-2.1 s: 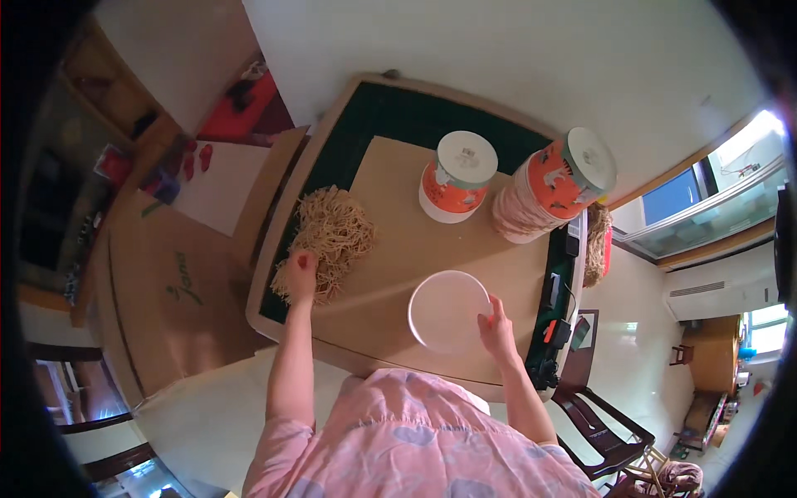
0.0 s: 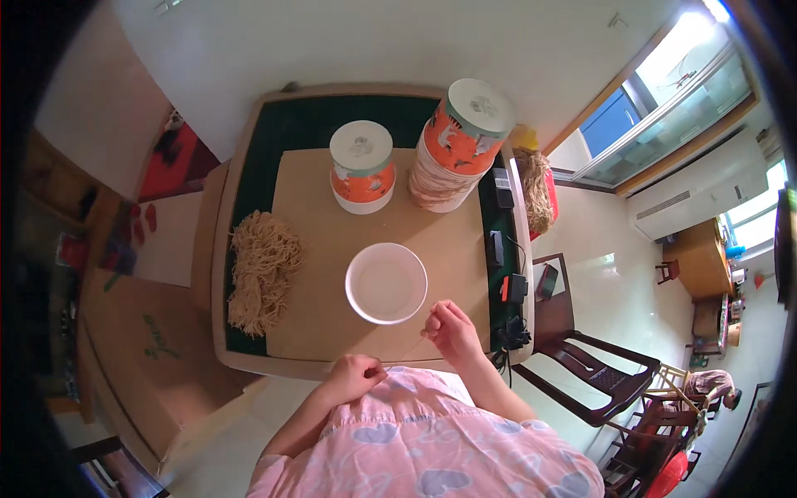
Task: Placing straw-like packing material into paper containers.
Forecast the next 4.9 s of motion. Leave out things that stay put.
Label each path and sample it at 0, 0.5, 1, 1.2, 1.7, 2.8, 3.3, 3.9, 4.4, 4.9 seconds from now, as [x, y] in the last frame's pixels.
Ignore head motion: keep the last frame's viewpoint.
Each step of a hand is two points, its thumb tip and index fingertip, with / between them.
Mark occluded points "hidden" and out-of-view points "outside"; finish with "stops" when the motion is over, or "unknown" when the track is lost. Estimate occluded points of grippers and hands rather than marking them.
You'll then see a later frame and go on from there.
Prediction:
orange and white paper bucket: [386, 284] [383, 281] [349, 285] [348, 287] [354, 284] [362, 290] [353, 307] stops
piece of tan twine: [408, 352] [435, 316] [431, 309] [433, 309] [436, 308] [421, 331] [407, 334] [391, 337] [386, 332] [392, 320]
left hand: [384, 374]/[380, 371] [424, 293]/[415, 276] [363, 315]/[366, 303] [365, 315]/[367, 301] [375, 312]/[378, 299] [395, 304]/[395, 302] [380, 305]/[386, 303] [380, 304]/[380, 306] [384, 302]/[386, 311] [385, 302]/[390, 312]
right hand: [443, 304]/[436, 309] [456, 297]/[448, 299] [384, 308]/[381, 309] [381, 310]/[379, 309] [387, 312]/[385, 310] [405, 306]/[401, 304] [388, 330]/[377, 307] [394, 323]/[393, 312] [394, 317]/[393, 312] [404, 316]/[404, 313]

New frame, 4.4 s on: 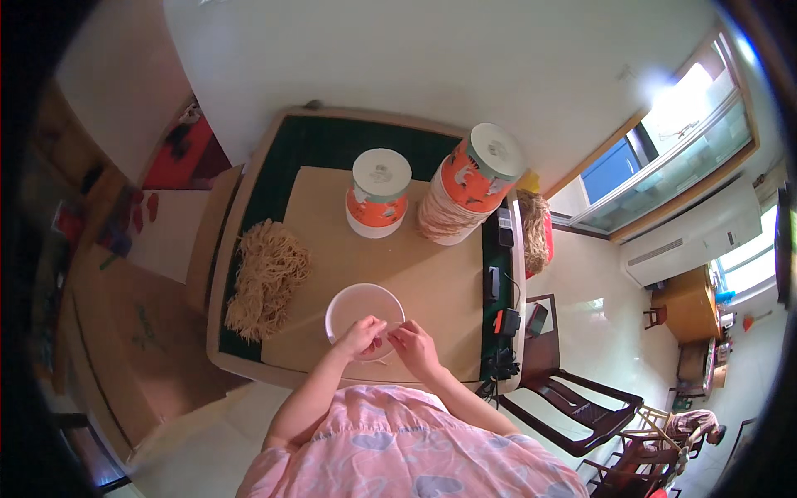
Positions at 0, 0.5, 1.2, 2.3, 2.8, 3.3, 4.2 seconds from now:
orange and white paper bucket: [365, 317] [365, 317] [365, 317] [365, 317] [358, 334] stops
piece of tan twine: [382, 352] [389, 341] [400, 361] [396, 359] [391, 362] [388, 363] [386, 329]

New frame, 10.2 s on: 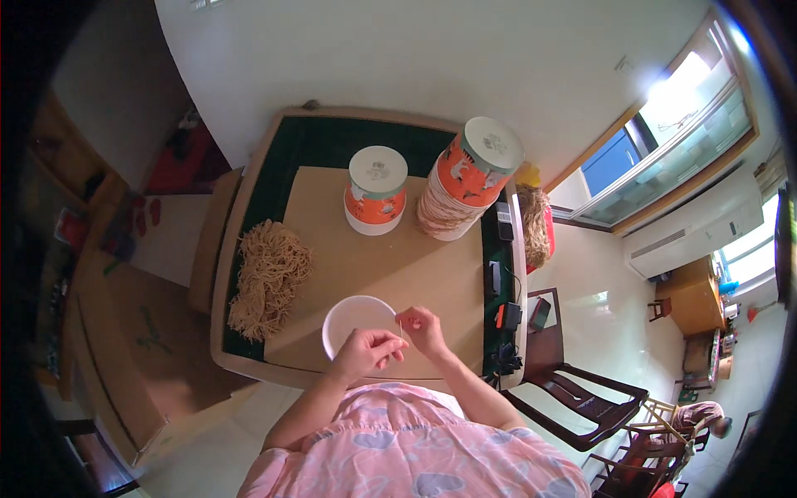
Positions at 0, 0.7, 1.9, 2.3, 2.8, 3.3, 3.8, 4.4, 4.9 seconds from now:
orange and white paper bucket: [360, 326] [381, 302] [369, 262] [376, 283] [380, 296] [361, 301] [355, 297] stops
piece of tan twine: [401, 332] [348, 339] [388, 328] [383, 295] [380, 314] [379, 322] [380, 325] [384, 320] [384, 319]
left hand: [398, 343]/[404, 348] [334, 309]/[340, 292] [383, 293]/[384, 283] [364, 294]/[365, 286] [372, 308]/[373, 301] [371, 319]/[371, 311] [369, 321]/[372, 313] [376, 321]/[378, 311] [376, 312]/[377, 301]
right hand: [401, 320]/[400, 316] [353, 367]/[346, 362] [412, 317]/[413, 314] [391, 303]/[392, 295] [381, 320]/[382, 314] [384, 322]/[385, 317] [387, 327]/[385, 323] [389, 318]/[391, 316] [389, 379]/[387, 377]

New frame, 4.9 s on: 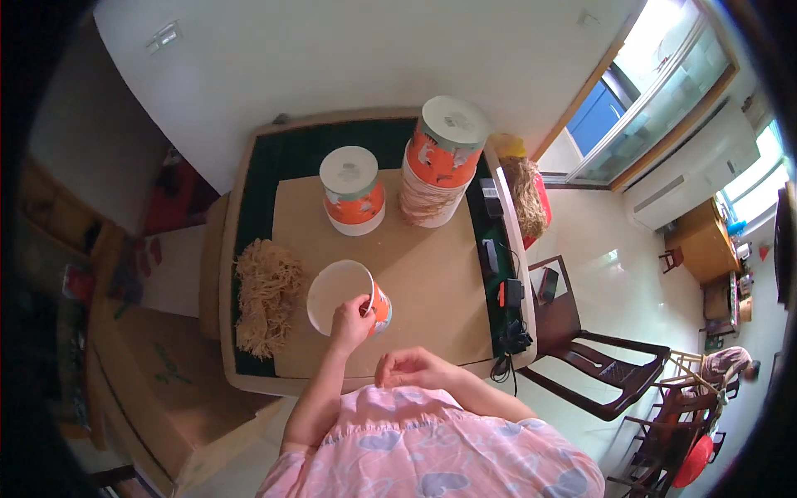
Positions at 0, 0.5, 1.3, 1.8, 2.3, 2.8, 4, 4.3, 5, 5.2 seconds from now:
orange and white paper bucket: [349, 298] [350, 298] [352, 299] [362, 307] stops
piece of tan twine: [380, 318] [380, 317] [380, 318] [403, 316] [406, 319] [391, 318] stops
left hand: [371, 312]/[370, 301] [377, 317]/[380, 305] [379, 320]/[380, 307] [397, 315]/[397, 316] [397, 315]/[395, 314] [385, 312]/[389, 315] [391, 313]/[396, 320] stops
right hand: [387, 377]/[385, 376] [385, 312]/[390, 304] [385, 312]/[389, 305] [401, 316]/[402, 307] [413, 318]/[412, 311] [401, 316]/[394, 307] [402, 319]/[401, 315] [404, 322]/[405, 318] [403, 317]/[403, 314] [401, 324]/[400, 320]

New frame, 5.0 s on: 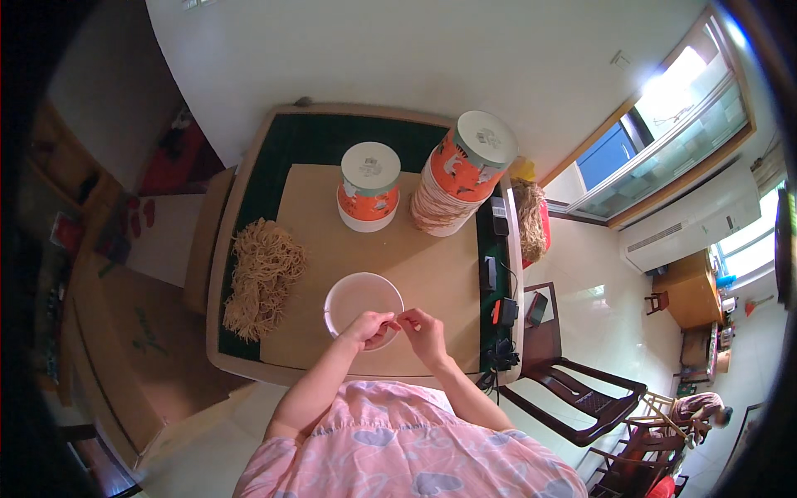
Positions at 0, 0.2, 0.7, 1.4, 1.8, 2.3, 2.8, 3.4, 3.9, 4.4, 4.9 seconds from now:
piece of tan twine: [396, 320] [392, 323] [398, 316] [386, 318] [386, 318] [388, 319] [391, 316] [386, 319] [387, 317] [385, 320] [379, 317]
left hand: [392, 315]/[396, 325] [392, 313]/[394, 322] [396, 318]/[393, 316] [386, 320]/[382, 320] [383, 321]/[381, 320] [385, 321]/[383, 319] [391, 321]/[386, 321] [384, 314]/[381, 316] [382, 311]/[381, 313] [379, 311]/[379, 313] [374, 308]/[374, 310]
right hand: [402, 320]/[402, 317] [398, 326]/[398, 322] [401, 318]/[403, 313] [393, 318]/[397, 293] [392, 318]/[395, 298] [393, 317]/[400, 297] [396, 316]/[403, 296] [390, 320]/[391, 302] [393, 322]/[395, 310] [395, 324]/[396, 319] [388, 320]/[388, 316]

